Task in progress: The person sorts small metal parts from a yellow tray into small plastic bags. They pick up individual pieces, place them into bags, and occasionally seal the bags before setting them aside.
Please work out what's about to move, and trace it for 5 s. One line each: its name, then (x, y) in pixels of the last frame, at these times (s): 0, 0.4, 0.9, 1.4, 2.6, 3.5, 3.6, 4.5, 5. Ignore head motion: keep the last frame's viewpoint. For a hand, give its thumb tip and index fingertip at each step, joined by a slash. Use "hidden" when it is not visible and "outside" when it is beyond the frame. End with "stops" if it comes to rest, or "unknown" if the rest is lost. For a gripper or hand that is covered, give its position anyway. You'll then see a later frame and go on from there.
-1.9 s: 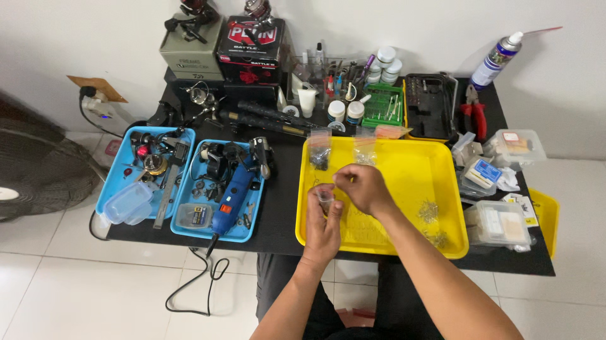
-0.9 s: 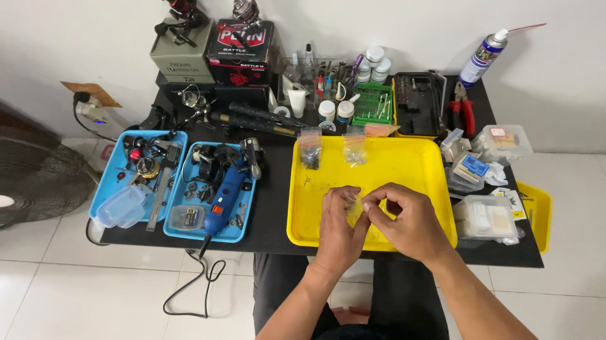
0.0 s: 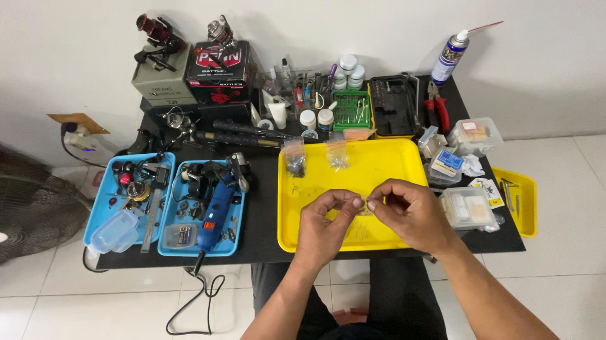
small clear zip bag of metal hooks: (364, 208) (370, 217) (374, 221) (363, 218) (365, 212) (361, 208) (361, 206) (342, 161) (339, 158)
left hand: (358, 202)/(359, 199) (366, 212)/(368, 208) (377, 222)/(375, 219) (366, 216)/(366, 214) (365, 213)/(365, 212) (354, 221)/(346, 202) (354, 216)/(352, 199) (318, 213)/(320, 209) (321, 211)/(319, 207)
right hand: (375, 208)/(373, 206) (376, 214)/(376, 212) (379, 220)/(381, 218) (375, 218)/(376, 221) (370, 215)/(370, 211) (377, 205)/(376, 209) (375, 203)/(376, 209) (355, 160)/(354, 158) (348, 156)/(349, 146)

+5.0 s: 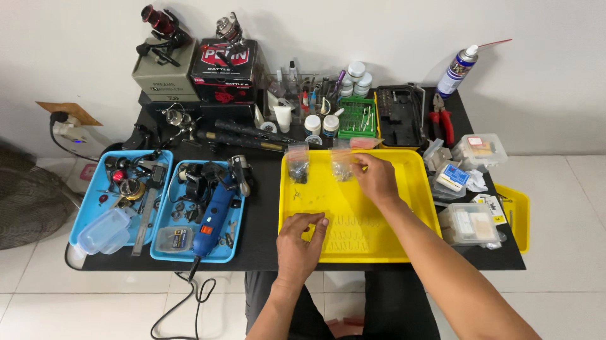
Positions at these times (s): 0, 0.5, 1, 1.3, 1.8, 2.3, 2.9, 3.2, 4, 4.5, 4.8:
pack of plastic bags with red label: (365, 143) (366, 143) (361, 143) (359, 142) (358, 138) (357, 137) (359, 138) (357, 136) (360, 144) (372, 185) (357, 196)
left hand: (326, 221)/(323, 217) (329, 221)/(323, 215) (330, 222)/(323, 216) (329, 223)/(324, 216) (320, 216)/(324, 212) (315, 216)/(326, 215) (313, 217)/(326, 218) (316, 222)/(326, 218) (354, 209)/(343, 187) (359, 176)/(347, 167) (334, 186)/(343, 179)
right hand: (352, 165)/(354, 155) (374, 140)/(373, 141) (354, 141)/(360, 148) (359, 140)/(357, 143) (355, 140)/(366, 142) (357, 140)/(366, 137) (360, 137)/(371, 136) (366, 139)/(356, 136) (363, 149)/(369, 144) (385, 201)/(386, 196) (402, 216)/(401, 203)

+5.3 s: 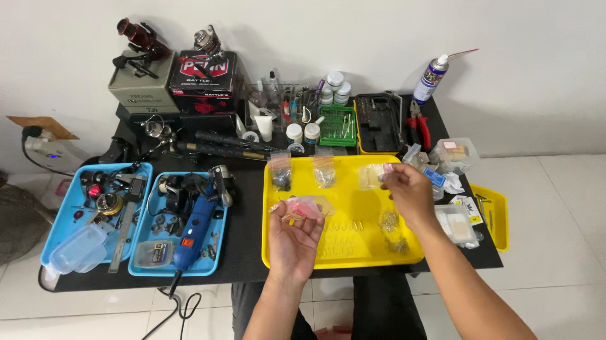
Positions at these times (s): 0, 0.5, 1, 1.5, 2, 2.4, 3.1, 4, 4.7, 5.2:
pack of plastic bags with red label: (305, 208) (307, 213) (330, 204) (341, 135) stops
bunch of empty clear zip bags: (375, 176) (358, 180) stops
small clear zip bag: hidden hidden hidden hidden hidden hidden hidden (343, 217) (346, 238) (344, 221)
left hand: (282, 203)/(296, 198) (288, 207)/(301, 203) (313, 205)/(334, 204) (296, 226)/(291, 214) (297, 226)/(295, 216) (297, 228)/(295, 218) (299, 227)/(298, 218) (353, 231)/(331, 195) (341, 242)/(351, 224) (345, 235)/(341, 232)
right hand: (387, 176)/(386, 166) (380, 178)/(389, 159) (348, 203)/(347, 197) (351, 128)/(350, 128) (349, 130)/(349, 128) (369, 171)/(370, 169) (355, 185)/(365, 184) (355, 223)/(347, 207) (354, 237)/(348, 234) (343, 236)/(344, 230)

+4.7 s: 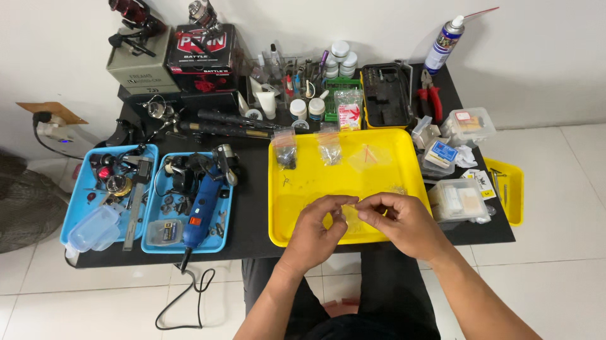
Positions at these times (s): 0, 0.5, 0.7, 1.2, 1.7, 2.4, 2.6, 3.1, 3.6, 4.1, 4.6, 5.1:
small clear zip bag: (351, 213) (350, 197) (345, 193) (340, 200) (345, 202) (347, 205) (348, 207) (347, 214) (356, 222) (354, 214) (353, 204) (350, 209)
left hand: (346, 217)/(356, 200) (350, 211)/(347, 207) (344, 204)/(346, 200) (341, 206)/(338, 207) (345, 208)/(342, 207) (342, 207)/(342, 210) (339, 212)/(337, 217) (351, 229)/(341, 186) (362, 231)/(360, 202) (352, 231)/(350, 197) (348, 213)/(347, 208) (339, 212)/(337, 208)
right hand: (359, 213)/(354, 209) (348, 212)/(350, 206) (344, 214)/(346, 205) (345, 205)/(342, 203) (350, 208)/(345, 206) (347, 204)/(350, 208) (351, 208)/(357, 212) (355, 213)/(354, 218) (356, 228)/(360, 214) (362, 222)/(369, 200) (356, 213)/(366, 196) (357, 214)/(362, 201)

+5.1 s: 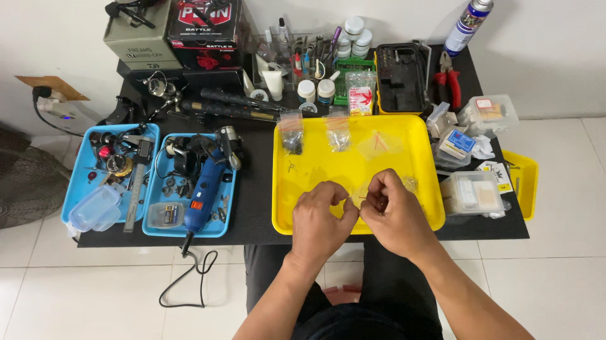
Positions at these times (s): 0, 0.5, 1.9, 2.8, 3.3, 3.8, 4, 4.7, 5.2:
small clear zip bag: (357, 200) (360, 201) (340, 196) (347, 196) (343, 192) (329, 190) (330, 190) (341, 196) (329, 193)
left hand: (345, 203)/(344, 198) (366, 214)/(369, 185) (353, 208)/(343, 184) (361, 211)/(351, 186) (356, 204)/(345, 179) (343, 201)/(330, 178) (345, 202)/(332, 179) (357, 207)/(344, 183) (343, 204)/(330, 182)
right hand: (364, 205)/(370, 192) (364, 205)/(376, 184) (386, 176)/(383, 179) (376, 172)/(375, 177) (370, 167)/(362, 171) (372, 183)/(372, 187) (372, 183)/(372, 188) (349, 186)/(344, 186) (367, 184)/(369, 190)

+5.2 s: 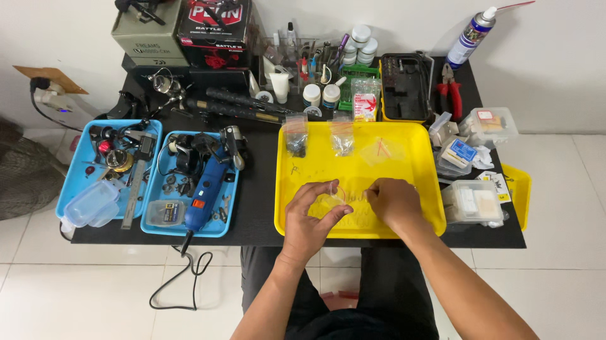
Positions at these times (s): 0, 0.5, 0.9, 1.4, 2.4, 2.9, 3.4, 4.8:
left hand: (348, 208)/(336, 185) (356, 213)/(344, 188) (359, 209)/(346, 186) (338, 207)/(326, 185) (360, 209)/(349, 185) (340, 206)/(327, 182) (345, 210)/(332, 185) (340, 212)/(327, 189)
right hand: (370, 190)/(371, 195) (372, 168)/(366, 171) (355, 185)/(349, 188) (363, 187)/(365, 191) (357, 186)/(352, 191) (360, 188)/(360, 190) (351, 178)/(351, 178) (349, 189)/(349, 196)

